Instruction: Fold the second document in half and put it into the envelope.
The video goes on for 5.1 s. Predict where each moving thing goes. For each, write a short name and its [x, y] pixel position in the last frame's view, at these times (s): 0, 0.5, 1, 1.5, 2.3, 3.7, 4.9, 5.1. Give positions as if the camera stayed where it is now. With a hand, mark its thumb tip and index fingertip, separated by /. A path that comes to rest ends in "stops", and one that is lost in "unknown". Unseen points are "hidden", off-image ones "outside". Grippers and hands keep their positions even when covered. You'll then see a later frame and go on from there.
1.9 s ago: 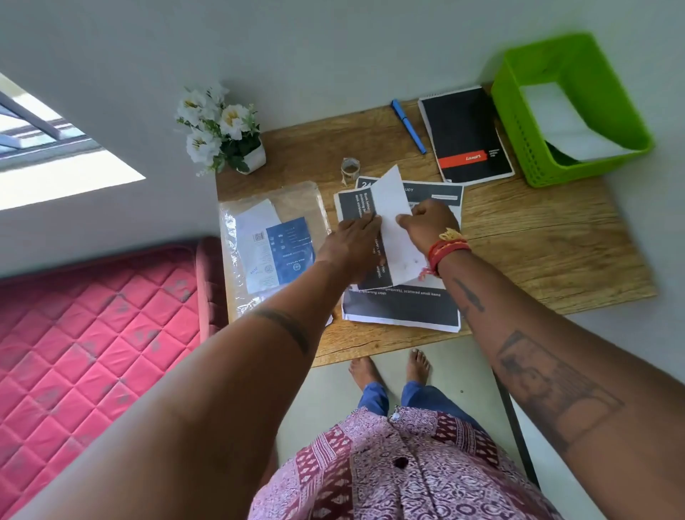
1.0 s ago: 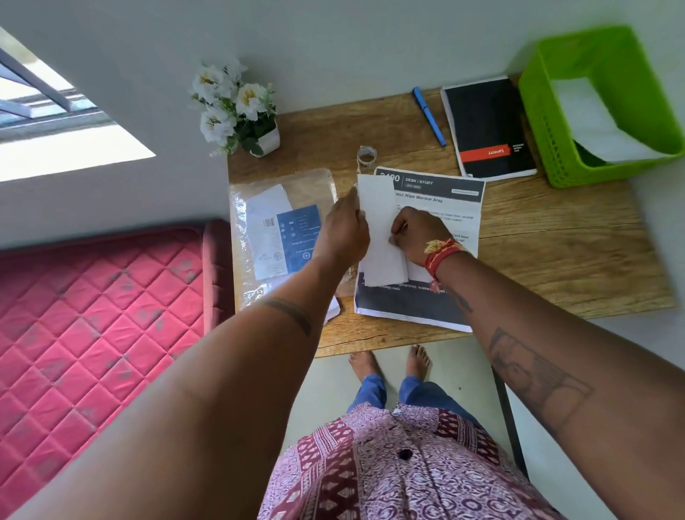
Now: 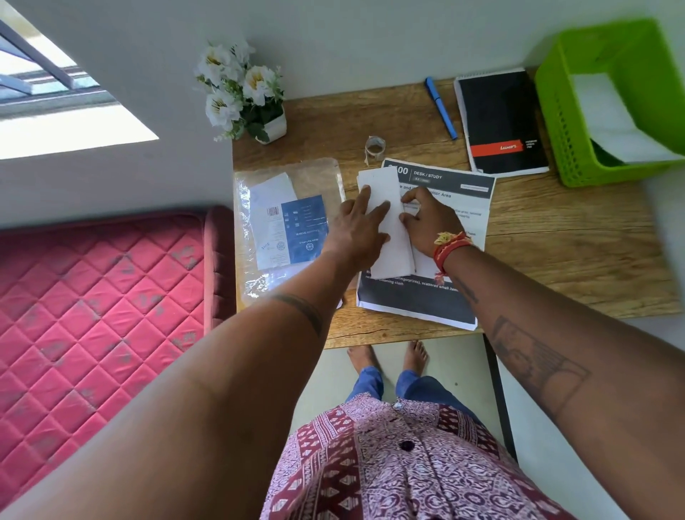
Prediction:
folded paper document: [387, 223] [389, 224] [388, 223] [389, 223] [388, 224] [393, 246] stops
white envelope: hidden hidden hidden hidden hidden [304, 292] [344, 211] [374, 187]
left hand: [386, 235]/[385, 199] [385, 238]/[390, 193] [385, 238]/[387, 192] [386, 237]/[387, 191] [384, 239]/[388, 192] [296, 303]/[285, 322] [391, 231]/[270, 156] [413, 216]/[314, 125]
right hand: [403, 213]/[404, 201] [396, 210]/[410, 196] [392, 167]/[414, 180] [391, 193]/[416, 190] [404, 273]/[429, 237] [342, 318]/[330, 295] [362, 147]/[366, 172] [388, 124]/[386, 161]

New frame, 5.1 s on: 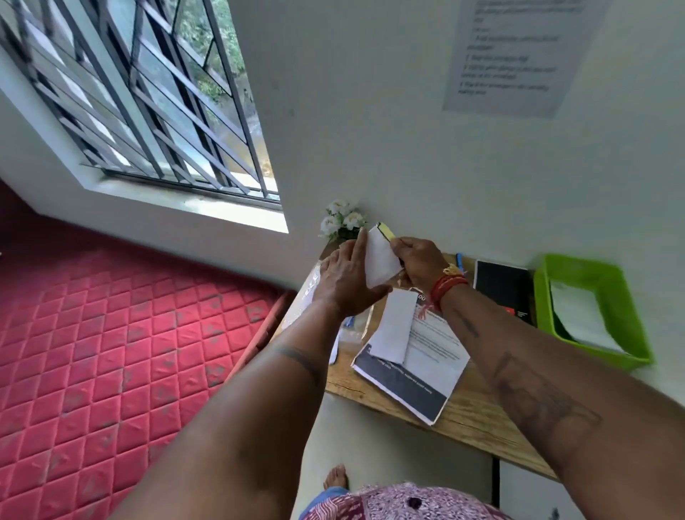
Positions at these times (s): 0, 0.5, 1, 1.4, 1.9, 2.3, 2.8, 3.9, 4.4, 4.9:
folded paper document: [394, 326] [394, 326] [394, 326] [394, 326] [394, 326] [397, 319] [390, 332] [434, 276] [460, 178] [456, 185]
white envelope: [377, 263] [356, 274] [332, 287] [344, 296] [366, 299] [359, 309] [360, 323] [372, 290] [392, 246] [388, 243]
left hand: [393, 287]/[361, 229] [367, 295]/[363, 243] [343, 314]/[359, 266] [352, 322]/[368, 276] [369, 321]/[380, 277] [380, 324]/[378, 283] [390, 333]/[385, 293] [397, 304]/[388, 262] [406, 260]/[387, 223] [412, 255]/[389, 220]
right hand: [393, 240]/[389, 257] [382, 268]/[379, 272] [367, 290]/[369, 289] [379, 305]/[377, 302] [394, 299]/[389, 298] [419, 285]/[417, 296] [408, 301]/[407, 307] [455, 268]/[457, 267] [473, 179]/[483, 180] [465, 187]/[477, 187]

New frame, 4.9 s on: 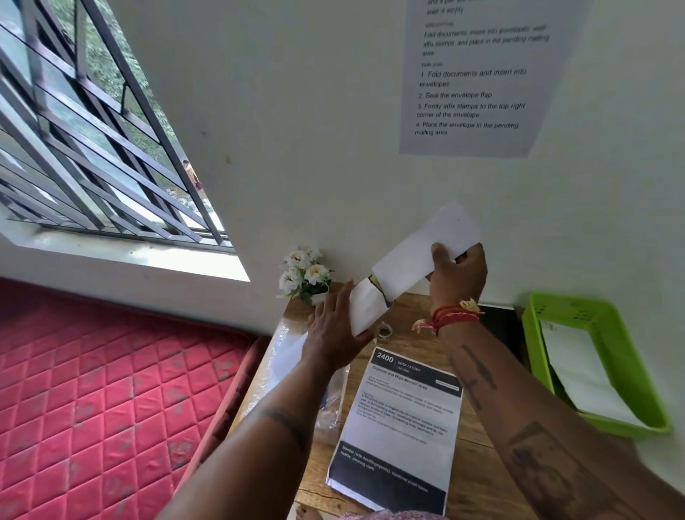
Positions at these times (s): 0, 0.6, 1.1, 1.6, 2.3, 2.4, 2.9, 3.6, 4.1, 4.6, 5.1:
folded paper document: [424, 252] [428, 250] [420, 243] [412, 239] [383, 236] [388, 232] [408, 231] [416, 239] [401, 244] [397, 254] [388, 268]
white envelope: [353, 315] [338, 319] [333, 318] [336, 312] [362, 307] [361, 309] [357, 339] [353, 338] [358, 337] stops
left hand: [381, 332]/[352, 283] [379, 326]/[345, 274] [374, 320]/[342, 269] [371, 315]/[340, 263] [386, 315]/[349, 258] [387, 315]/[349, 256] [392, 309]/[348, 251] [389, 308]/[349, 249] [392, 312]/[357, 249] [396, 307]/[361, 244] [400, 302]/[366, 240]
right hand: [435, 244]/[450, 243] [443, 247]/[456, 243] [401, 266]/[406, 267] [409, 263]/[410, 266] [389, 251]/[388, 253] [392, 250]/[391, 252] [401, 255]/[402, 256] [400, 269]/[407, 278] [388, 273]/[395, 274] [392, 259]/[394, 268] [381, 281]/[391, 288]

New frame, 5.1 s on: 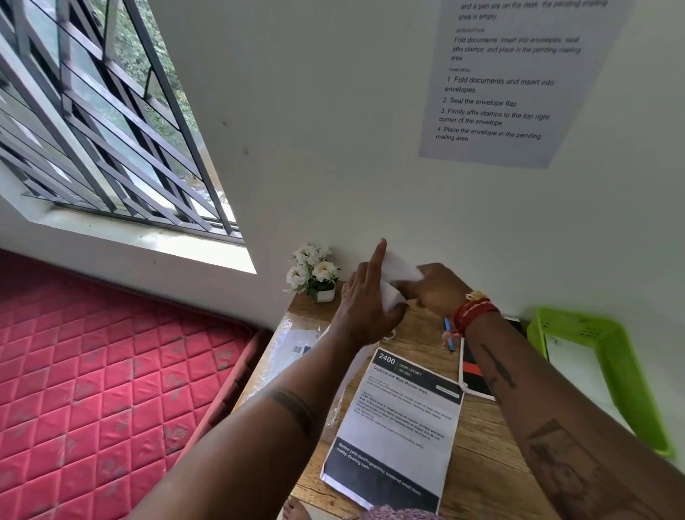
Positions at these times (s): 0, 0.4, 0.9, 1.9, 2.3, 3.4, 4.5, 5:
folded paper document: [398, 270] [395, 286] hidden hidden hidden hidden hidden hidden
white envelope: [367, 341] [333, 324] [380, 344] [385, 362] [390, 365] [391, 355] [431, 336] [401, 411]
left hand: [408, 305]/[379, 240] [409, 300]/[383, 238] [386, 283]/[386, 290] [384, 286]/[383, 288] [389, 277]/[385, 304] [407, 299]/[409, 307] [385, 306]/[387, 317] [346, 394]/[342, 389]
right hand: [391, 282]/[400, 290] [392, 294]/[395, 301] [403, 287]/[416, 305] [426, 301]/[423, 298] [432, 305]/[423, 293] [425, 314]/[424, 310] [418, 337]/[425, 308] [409, 442]/[406, 405]

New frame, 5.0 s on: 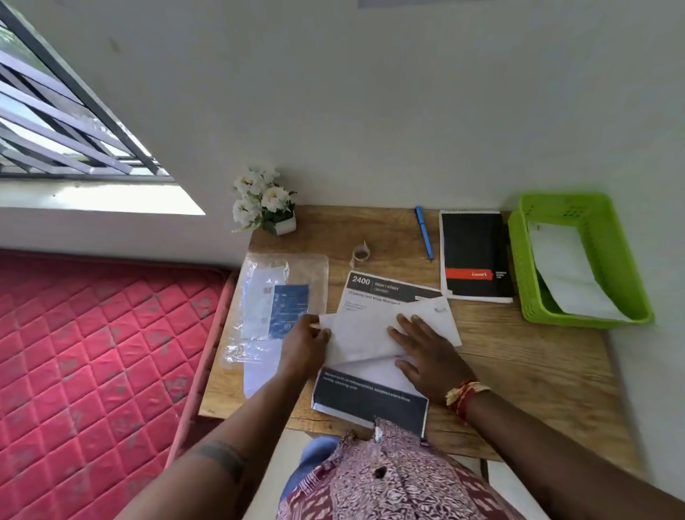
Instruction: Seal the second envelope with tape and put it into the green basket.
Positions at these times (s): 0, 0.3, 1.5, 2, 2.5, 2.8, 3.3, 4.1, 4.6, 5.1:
small roll of clear tape: [362, 253] [362, 253] [362, 253] [362, 253] [359, 254] [357, 254] [364, 251] [376, 253] stops
small piece of clear tape: hidden hidden hidden hidden hidden hidden hidden [378, 277] [400, 292] [417, 312]
left hand: [326, 327]/[322, 321] [340, 345]/[329, 318] [381, 343]/[369, 309] [380, 341]/[358, 304] [349, 299]/[345, 288] [344, 265]/[340, 261] [357, 254]/[358, 252] [371, 276]/[378, 265] [396, 288]/[397, 294] [410, 305]/[412, 313]
right hand: [396, 358]/[390, 324] [393, 352]/[385, 323] [388, 344]/[389, 312] [408, 339]/[422, 301] [358, 261]/[360, 247] [359, 261]/[359, 250] [365, 261]/[365, 253] [381, 273]/[382, 269] [405, 291]/[409, 284] [424, 311]/[422, 315]

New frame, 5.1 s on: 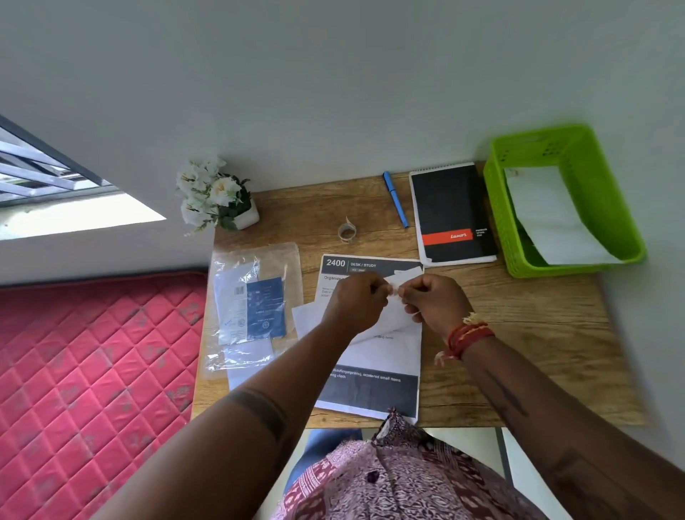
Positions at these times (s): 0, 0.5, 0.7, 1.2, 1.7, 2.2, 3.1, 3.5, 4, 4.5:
small piece of clear tape: [395, 289] [415, 278] [416, 276] [416, 276] [415, 276] [416, 278] stops
left hand: [387, 282]/[390, 291] [403, 272]/[402, 280] [410, 272]/[404, 284] [411, 270]/[401, 283] [412, 271]/[399, 282] [407, 270]/[395, 276] [412, 274]/[394, 275] [410, 275]/[393, 274] [406, 274]/[393, 270] [404, 274]/[391, 270]
right hand: [402, 286]/[401, 291] [419, 273]/[419, 284] [418, 274]/[421, 280] [419, 274]/[421, 279] [420, 273]/[424, 278] [411, 274]/[434, 282] [413, 283]/[434, 283] [409, 280]/[430, 288] [416, 293]/[431, 293] [426, 286]/[435, 295]

